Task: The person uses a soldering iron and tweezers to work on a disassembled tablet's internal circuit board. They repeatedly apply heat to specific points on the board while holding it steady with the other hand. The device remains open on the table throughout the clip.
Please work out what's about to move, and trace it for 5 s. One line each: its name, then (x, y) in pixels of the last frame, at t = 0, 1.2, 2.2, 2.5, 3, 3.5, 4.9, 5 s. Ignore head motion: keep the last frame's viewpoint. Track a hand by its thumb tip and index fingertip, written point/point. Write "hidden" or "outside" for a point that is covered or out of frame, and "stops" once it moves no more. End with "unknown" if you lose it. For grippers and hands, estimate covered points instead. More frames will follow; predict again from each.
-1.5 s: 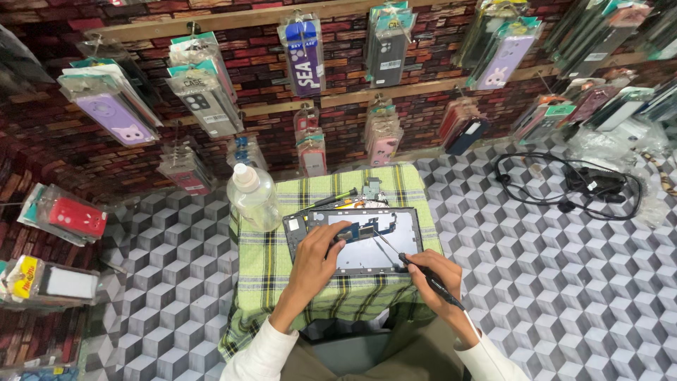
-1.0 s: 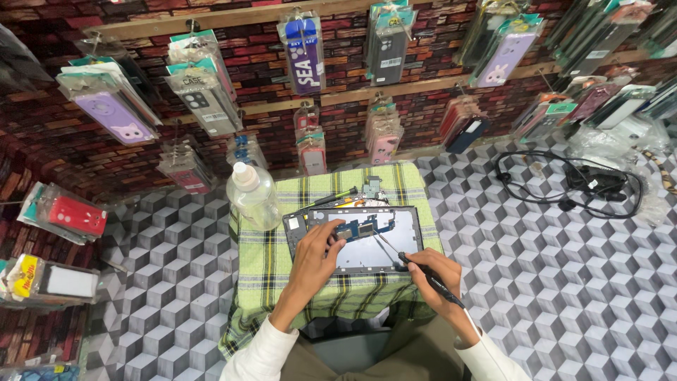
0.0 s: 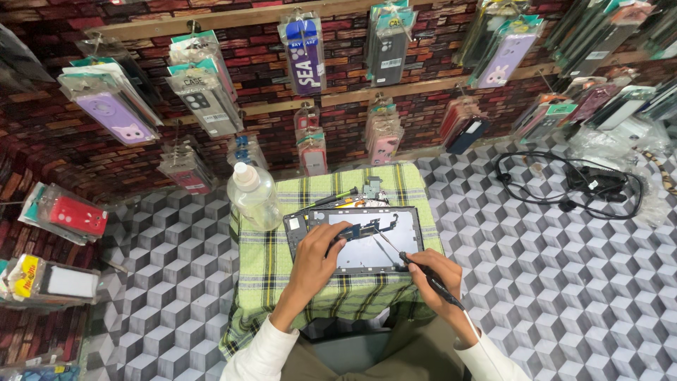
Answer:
black soldering iron with white cord: (428, 277) (429, 278) (421, 264) (422, 265) (423, 259) (425, 256) (430, 275) (431, 275)
right hand: (413, 264)/(412, 257) (412, 264)/(409, 255) (403, 252)/(401, 244) (405, 253)/(402, 244) (402, 246)/(402, 244) (406, 243)/(403, 245) (413, 261)/(407, 252) (413, 262)/(409, 254)

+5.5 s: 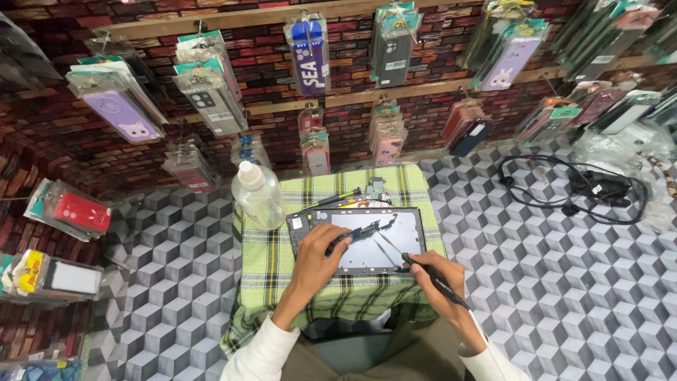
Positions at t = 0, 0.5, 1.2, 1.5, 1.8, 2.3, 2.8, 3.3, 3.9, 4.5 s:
blue circuit board: (364, 232) (364, 231) (363, 228) (362, 231) (363, 236) (360, 231) (366, 243) stops
left hand: (349, 240)/(347, 232) (347, 240)/(345, 232) (347, 238)/(346, 227) (344, 235)/(345, 215) (358, 254)/(349, 217) (349, 245)/(340, 209) (341, 253)/(352, 233) (365, 264)/(355, 235) stops

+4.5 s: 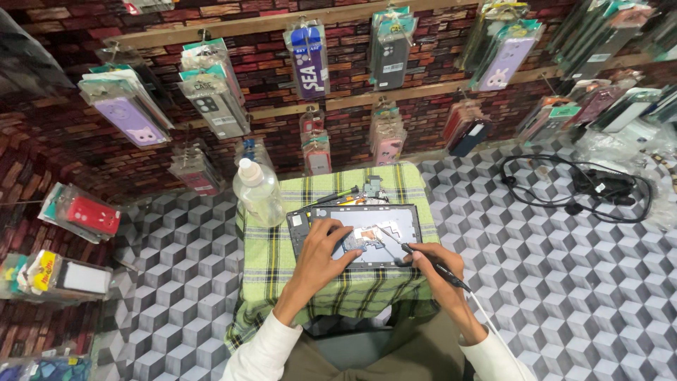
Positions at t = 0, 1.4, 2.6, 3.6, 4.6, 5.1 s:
black soldering iron with white cord: (435, 267) (433, 234) (428, 243) (423, 254) stops
blue circuit board: (367, 239) (364, 233) (363, 235) (358, 239) (341, 266) (356, 276)
opened tablet panel with black frame: (365, 237) (365, 237) (365, 237) (360, 239) (346, 240) (346, 240)
left hand: (361, 254)/(349, 230) (358, 252)/(346, 226) (356, 254)/(344, 229) (348, 256)/(345, 229) (324, 277)/(327, 257) (340, 285)/(344, 266)
right hand: (416, 255)/(410, 245) (428, 230)/(433, 220) (434, 245)/(434, 236) (417, 248)/(419, 236) (408, 245)/(409, 233) (377, 275)/(370, 257)

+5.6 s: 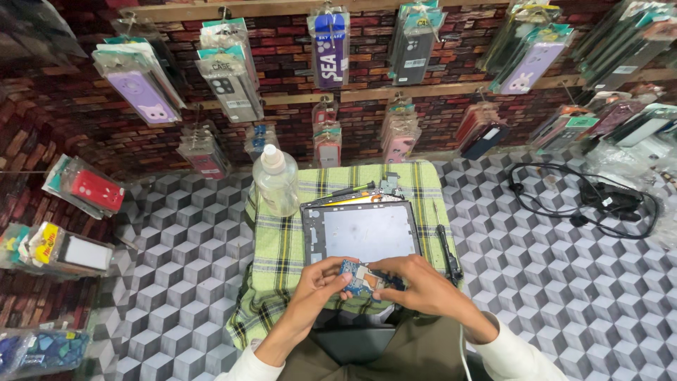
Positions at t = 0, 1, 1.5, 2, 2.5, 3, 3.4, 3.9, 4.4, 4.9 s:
black soldering iron with white cord: (449, 254) (449, 254) (449, 254) (449, 254) (449, 254) (449, 254) (449, 257) (472, 263) (441, 260) (436, 252)
blue circuit board: (369, 280) (409, 241) (428, 205) (401, 218) (378, 230) (377, 227) (376, 225) (375, 229) stops
left hand: (350, 275)/(358, 264) (344, 284)/(348, 272) (310, 268)/(311, 257) (323, 266)/(322, 252) (368, 243)/(366, 226) (361, 234)/(361, 228) (361, 234)/(361, 224) (351, 226)/(359, 216) (361, 240)/(353, 220) (368, 250)/(358, 220)
right hand: (377, 297)/(372, 266) (415, 251)/(417, 243) (437, 220)/(438, 208) (406, 228)/(406, 218) (393, 232)/(391, 222) (461, 232)/(454, 212) (462, 288)/(438, 261) (461, 260)/(476, 257) (428, 261)/(431, 249) (419, 249)/(416, 236)

